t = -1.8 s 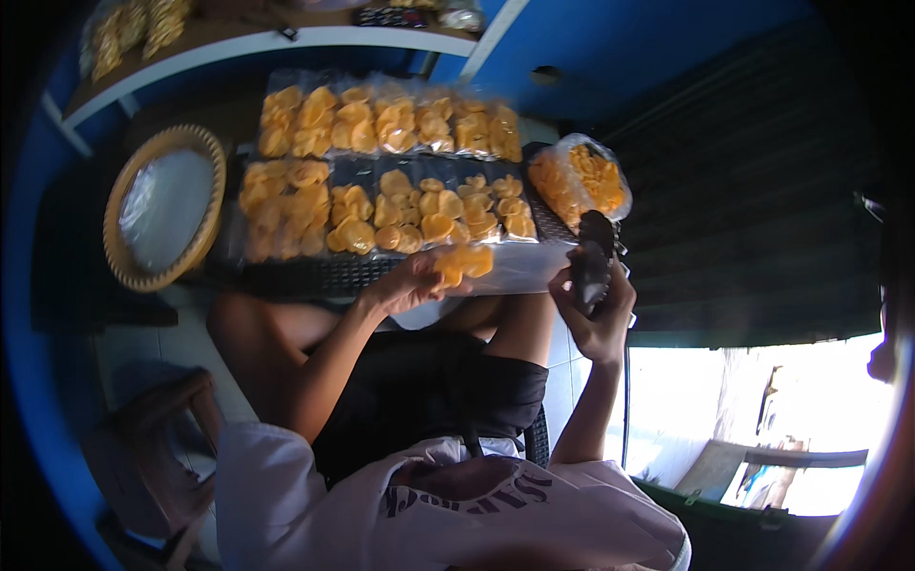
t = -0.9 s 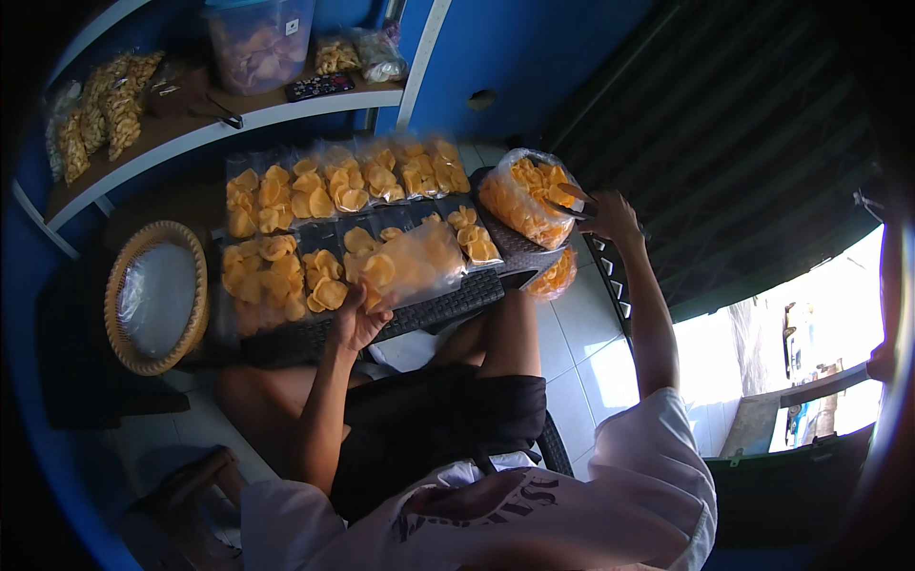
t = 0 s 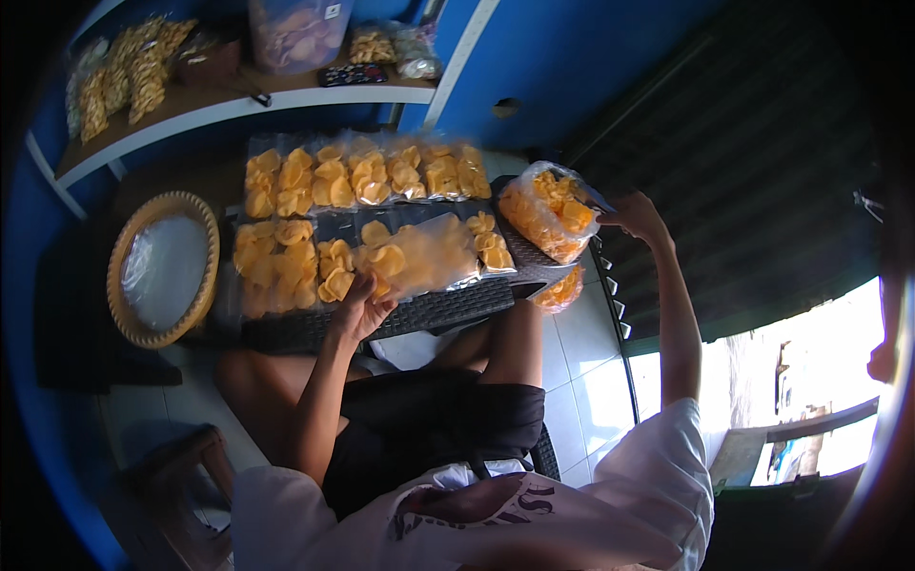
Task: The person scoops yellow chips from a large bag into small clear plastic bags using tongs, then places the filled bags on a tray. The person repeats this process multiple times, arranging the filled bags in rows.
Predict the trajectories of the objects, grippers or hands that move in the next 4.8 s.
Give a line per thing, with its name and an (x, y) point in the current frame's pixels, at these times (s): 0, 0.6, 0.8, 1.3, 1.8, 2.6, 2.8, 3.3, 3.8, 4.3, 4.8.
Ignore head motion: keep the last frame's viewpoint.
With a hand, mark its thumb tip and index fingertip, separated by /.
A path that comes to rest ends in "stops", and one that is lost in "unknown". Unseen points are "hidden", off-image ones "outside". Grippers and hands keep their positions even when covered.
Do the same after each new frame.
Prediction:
metal tongs with green handle: (598, 201) (562, 227) (548, 238) (547, 234) (621, 211) (579, 213) (578, 210) (580, 198) (583, 196) (574, 209) (518, 264)
small clear plastic chip bag: (416, 258) (433, 257) (432, 255) (435, 260) (421, 256) (403, 264) (402, 264) (404, 264) (403, 259) (409, 255) (424, 274)
left hand: (367, 277)/(381, 260) (389, 280)/(396, 249) (400, 285)/(401, 247) (400, 288)/(404, 256) (381, 282)/(392, 260) (365, 285)/(379, 261) (363, 284)/(378, 260) (365, 284)/(380, 261) (365, 280)/(381, 261) (373, 279)/(382, 258) (402, 287)/(409, 262)
right hand: (600, 222)/(605, 211) (580, 267)/(579, 239) (564, 272)/(564, 241) (558, 266)/(571, 268) (614, 226)/(624, 217) (565, 215)/(585, 212) (565, 218)/(586, 214) (572, 204)/(586, 208) (583, 212)/(594, 191) (577, 232)/(582, 216) (534, 288)/(528, 254)

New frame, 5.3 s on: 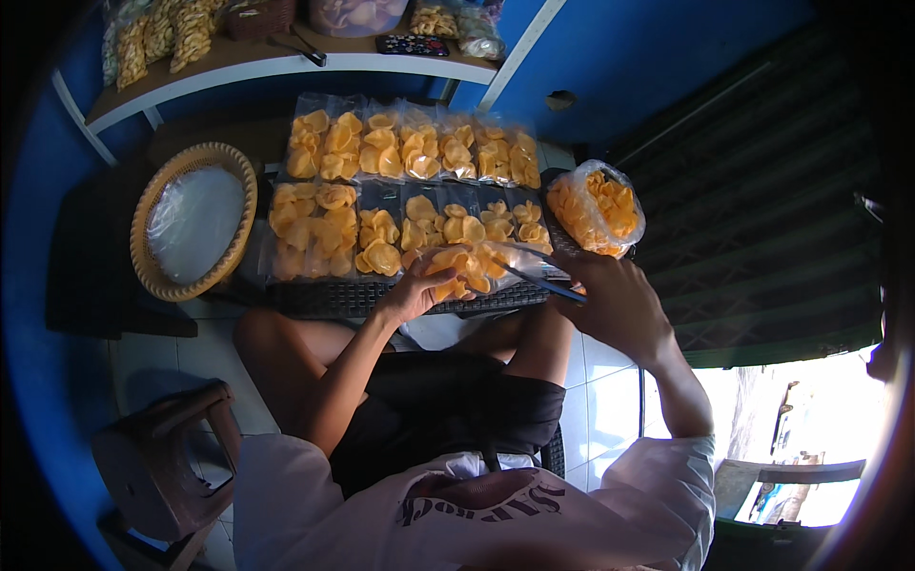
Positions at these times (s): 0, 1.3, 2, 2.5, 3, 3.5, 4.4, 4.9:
metal tongs with green handle: (545, 274) (634, 217) (633, 225) (639, 225) (638, 225) (638, 218) (562, 279) (652, 212)
small clear plastic chip bag: (475, 267) (438, 231) (438, 232) (439, 233) (442, 234) (454, 234) (482, 265) (460, 247)
left hand: (453, 272)/(467, 246) (404, 252)/(427, 240) (403, 254)/(426, 239) (404, 254)/(425, 239) (406, 253)/(426, 237) (414, 256)/(429, 237) (448, 269)/(460, 250) (415, 261)/(434, 243)
right hand: (562, 300)/(562, 263) (633, 233)/(648, 224) (626, 223)/(635, 235) (632, 221)/(636, 230) (631, 225)/(637, 235) (633, 220)/(635, 222) (579, 307)/(580, 272) (651, 235)/(661, 215)

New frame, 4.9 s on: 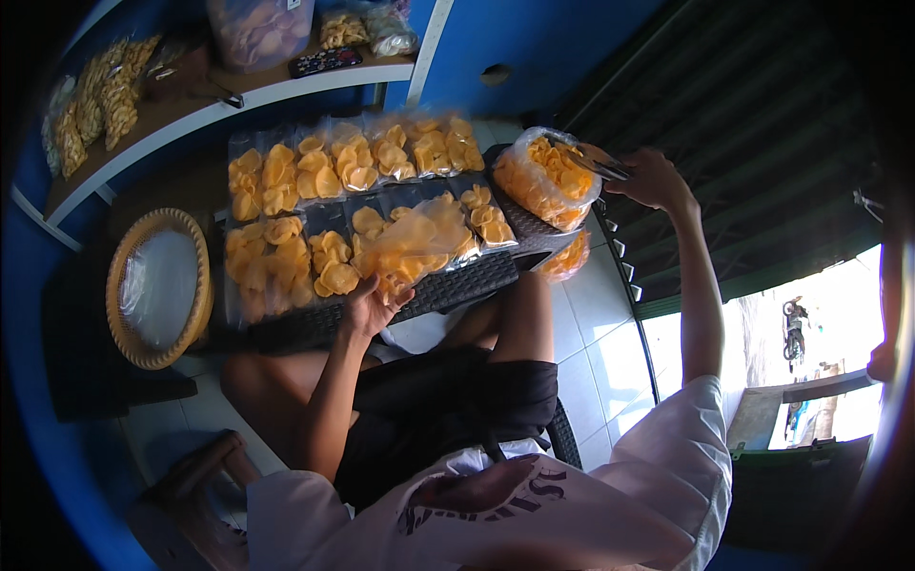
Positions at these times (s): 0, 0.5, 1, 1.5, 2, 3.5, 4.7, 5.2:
metal tongs with green handle: (602, 166) (578, 174) (577, 172) (592, 174) (587, 176) (467, 201) (405, 243) (401, 250)
small clear plastic chip bag: (413, 248) (407, 249) (403, 251) (401, 248) (408, 246) (422, 245) (382, 321) (382, 327)
left hand: (371, 274)/(388, 251) (367, 276)/(384, 250) (365, 277)/(381, 252) (363, 274)/(379, 248) (368, 272)/(385, 250) (389, 288)/(399, 251) (389, 330)/(371, 307) (383, 326)/(370, 316)
right hand: (606, 190)/(613, 167) (563, 180)/(581, 175) (564, 176)/(577, 176) (586, 173)/(592, 183) (600, 185)/(598, 193) (430, 236)/(443, 219) (399, 310)/(390, 267) (395, 314)/(384, 272)

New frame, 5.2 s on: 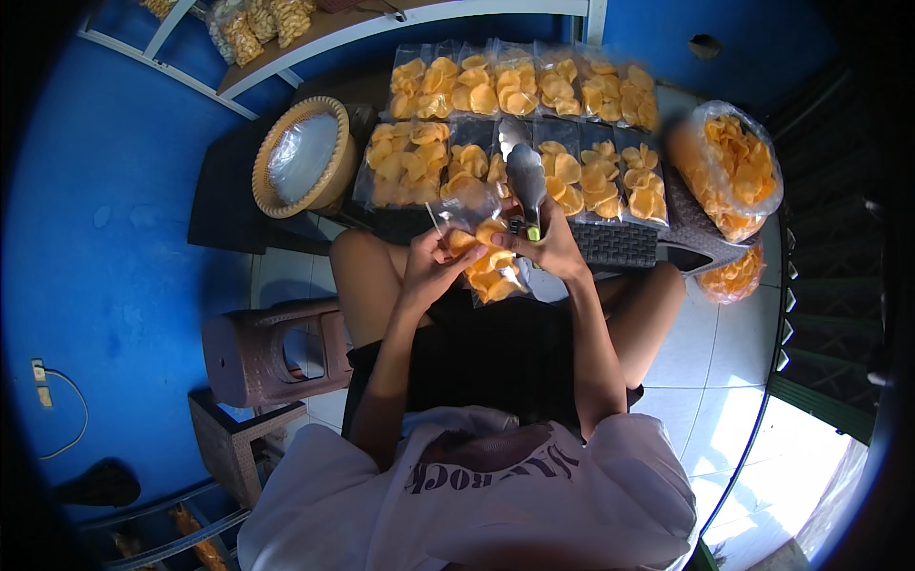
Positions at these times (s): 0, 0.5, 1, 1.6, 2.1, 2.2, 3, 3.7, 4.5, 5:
metal tongs with green handle: (526, 180) (513, 198) (518, 189) (533, 183) (619, 176) (622, 176) (610, 174) stops
small clear plastic chip bag: (480, 248) (489, 275) (471, 238) (455, 219) (419, 120) (433, 109) (467, 157) stops
left hand: (482, 249)/(476, 234) (482, 266)/(482, 250) (455, 227)/(456, 214) (417, 204)/(427, 201) (384, 112)/(391, 107) (424, 118)/(428, 106) (458, 185)/(466, 166) (469, 162)/(467, 129) (465, 200)/(483, 135) (473, 197)/(475, 129)
right hand: (495, 240)/(504, 196) (502, 257)/(500, 211) (500, 253)/(501, 201) (510, 244)/(515, 199) (575, 198)/(589, 177) (580, 195)/(593, 178) (572, 198)/(584, 178) stops

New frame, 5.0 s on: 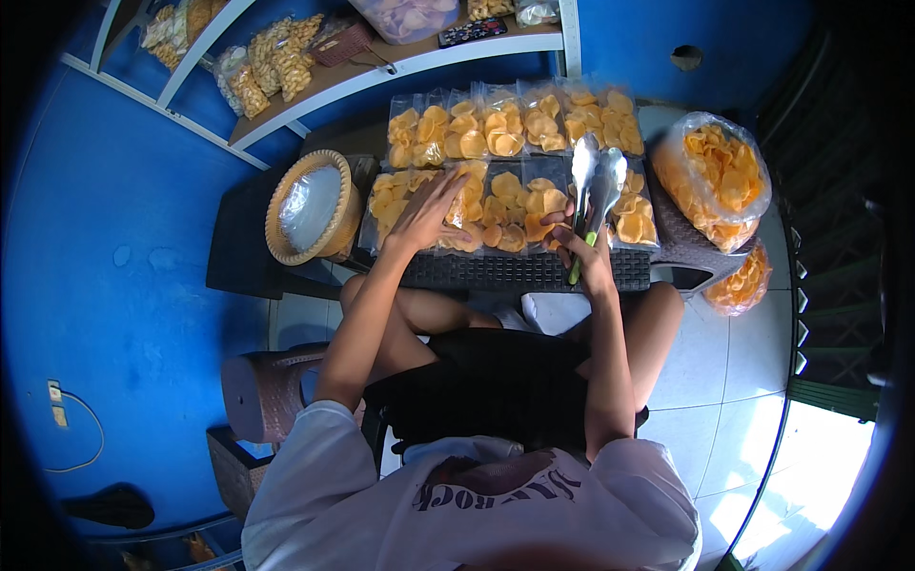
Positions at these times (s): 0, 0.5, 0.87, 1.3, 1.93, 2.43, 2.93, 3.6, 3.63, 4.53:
metal tongs with green handle: (593, 203) (606, 203) (598, 204) (594, 206) (595, 205) (537, 228) (489, 227) (534, 215) (534, 214) (596, 238)
small clear plastic chip bag: hidden hidden hidden (316, 198) (305, 198) (421, 267) (463, 288) (481, 277) (482, 277) (498, 275)
left hand: (470, 238)/(467, 174) (354, 233)/(343, 211) (317, 240)/(315, 236) (327, 234)/(325, 211) (305, 210)/(304, 211) (429, 251)/(411, 243) (463, 254)/(448, 252) (461, 272)/(453, 266) stops
right hand: (557, 232)/(567, 210) (580, 219)/(579, 206) (596, 218)/(573, 206) (585, 216)/(570, 207) (579, 216)/(570, 207) (497, 260)/(507, 245) (468, 288)/(472, 244) (500, 258)/(511, 238) (502, 257)/(513, 236) (517, 297)/(550, 245)

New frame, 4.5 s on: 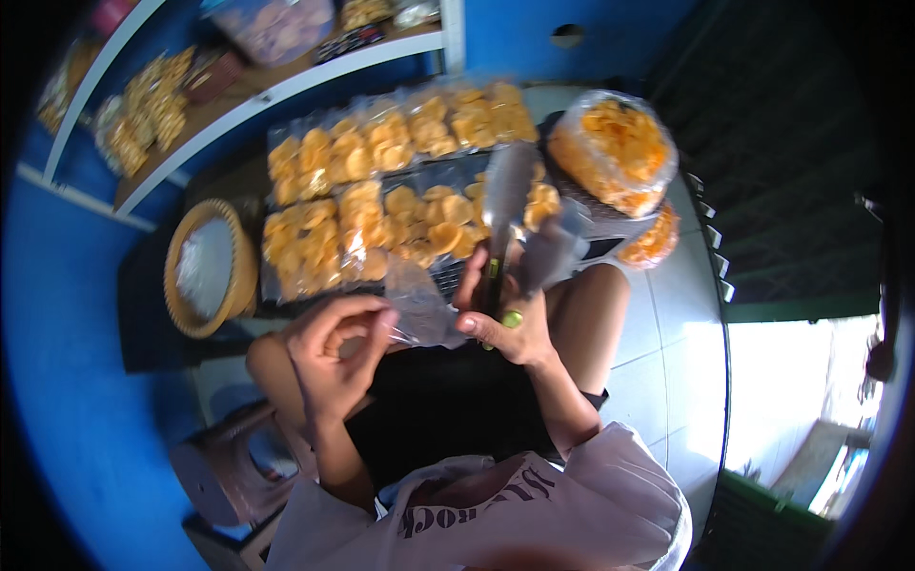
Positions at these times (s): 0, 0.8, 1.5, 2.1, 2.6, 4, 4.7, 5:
metal tongs with green handle: (518, 246) (673, 167) (651, 152) (508, 244) (449, 190) (585, 164) (616, 151) (582, 160)
small clear plastic chip bag: (423, 305) (396, 226) (408, 244) (417, 236) (442, 251) (463, 230) (451, 200) (444, 208)
left hand: (384, 315)/(378, 303) (359, 211)/(363, 209) (375, 221)/(378, 221) (376, 221)/(380, 219) (405, 237)/(407, 227) (413, 257)/(433, 223) (376, 227)/(404, 204) (379, 231)/(402, 207)
right hand: (451, 326)/(469, 262) (698, 204)/(695, 161) (666, 192)/(660, 160) (532, 295)/(522, 214) (452, 243)/(466, 204) (534, 216)/(550, 172) (543, 217)/(576, 163) (525, 226)/(557, 183)

